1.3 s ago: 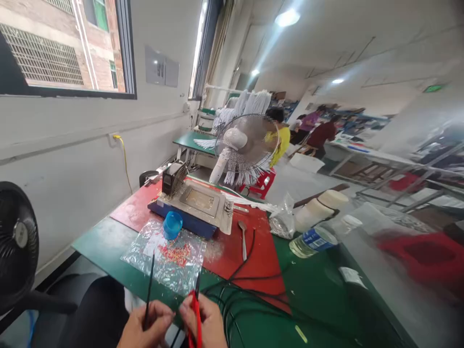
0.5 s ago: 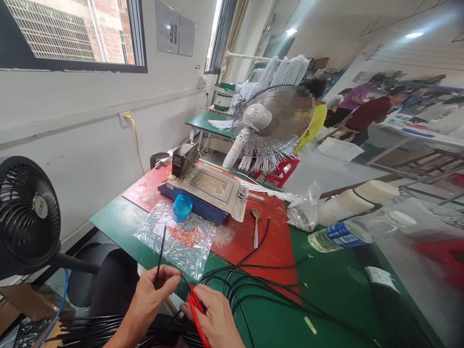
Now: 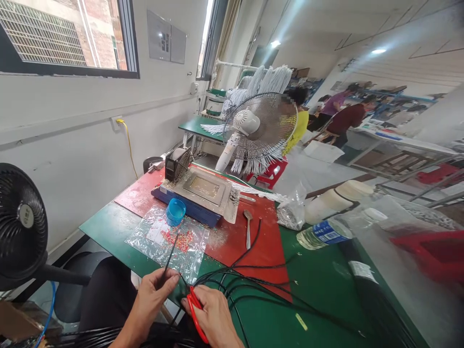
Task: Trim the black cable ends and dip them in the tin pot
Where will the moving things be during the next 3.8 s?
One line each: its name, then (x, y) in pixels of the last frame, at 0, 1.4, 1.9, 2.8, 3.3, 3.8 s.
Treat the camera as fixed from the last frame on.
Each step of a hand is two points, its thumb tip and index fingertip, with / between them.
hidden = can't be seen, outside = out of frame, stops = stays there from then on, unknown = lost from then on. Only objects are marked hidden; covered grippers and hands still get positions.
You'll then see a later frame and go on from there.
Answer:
red-handled scissors: (192, 302) (179, 294) (180, 300) (179, 302) (189, 290) (185, 289)
black cable: (166, 268) (154, 282) (156, 286) (156, 289) (152, 281) (152, 281)
left hand: (180, 275)/(180, 278) (166, 290)/(170, 307) (166, 294)/(168, 313) (166, 302)/(169, 315) (163, 286)/(164, 303) (166, 290)/(165, 305)
right hand: (186, 298)/(196, 314) (169, 286)/(166, 307) (168, 289)/(166, 313) (169, 293)/(168, 314) (173, 282)/(174, 297) (169, 284)/(170, 293)

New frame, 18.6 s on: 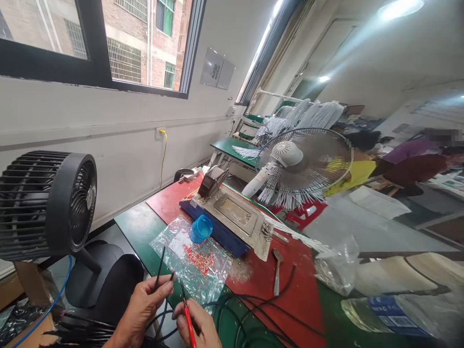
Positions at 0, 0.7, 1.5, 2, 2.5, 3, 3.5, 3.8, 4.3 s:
black cable: (157, 282) (161, 284) (159, 283) (160, 283) (160, 282) (166, 289) (166, 287) (165, 285) (157, 284)
left hand: (173, 282)/(175, 278) (177, 289)/(181, 286) (177, 289)/(176, 291) (177, 288)/(176, 294) (177, 289)/(172, 288) (180, 297)/(175, 299) (179, 293)/(182, 290) (181, 292)/(181, 290) (173, 282)/(173, 290)
right hand: (177, 318)/(172, 318) (181, 314)/(167, 330) (181, 313)/(163, 331) (185, 310)/(165, 332) (194, 300)/(170, 336) (185, 308)/(167, 335) (179, 313)/(175, 333) (195, 305)/(180, 333) (181, 323)/(191, 338)

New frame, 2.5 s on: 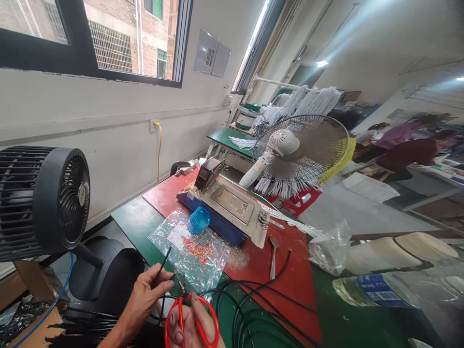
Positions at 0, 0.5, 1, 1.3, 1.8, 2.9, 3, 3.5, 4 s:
red-handled scissors: (187, 307) (186, 308) (184, 305) (191, 306) (191, 310) (193, 292) (194, 288) (196, 275) (182, 297)
left hand: (175, 280)/(171, 279) (179, 287)/(174, 289) (177, 284)/(181, 280) (179, 282)/(180, 281) (171, 274)/(172, 281) (172, 276)/(167, 290) (172, 275)/(165, 290) (178, 278)/(169, 291) (177, 273)/(173, 277)
right hand: (193, 289)/(170, 324) (184, 297)/(168, 323) (178, 302)/(176, 321) (194, 293)/(180, 320) (181, 311)/(191, 324) (198, 290)/(195, 289) (202, 288)/(196, 287) (199, 286)/(198, 291) (184, 298)/(181, 300)

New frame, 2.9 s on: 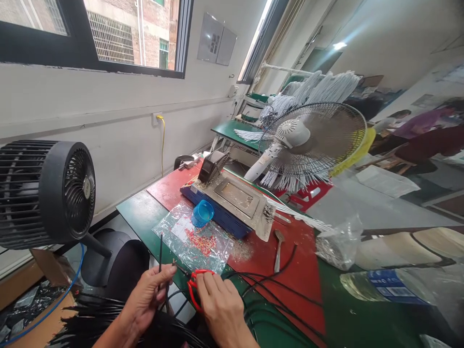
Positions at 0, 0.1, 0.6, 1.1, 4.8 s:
red-handled scissors: (196, 282) (196, 278) (199, 266) (186, 286) (200, 272)
black cable: (160, 268) (160, 269) (163, 270) (159, 265) (141, 271)
left hand: (175, 266)/(170, 279) (175, 265)/(168, 280) (181, 268)/(172, 280) (180, 264)/(176, 267) (162, 275)/(163, 290)
right hand: (201, 280)/(198, 279) (205, 279)/(199, 277) (202, 276)/(201, 281) (187, 287)/(184, 289) (194, 272)/(199, 284)

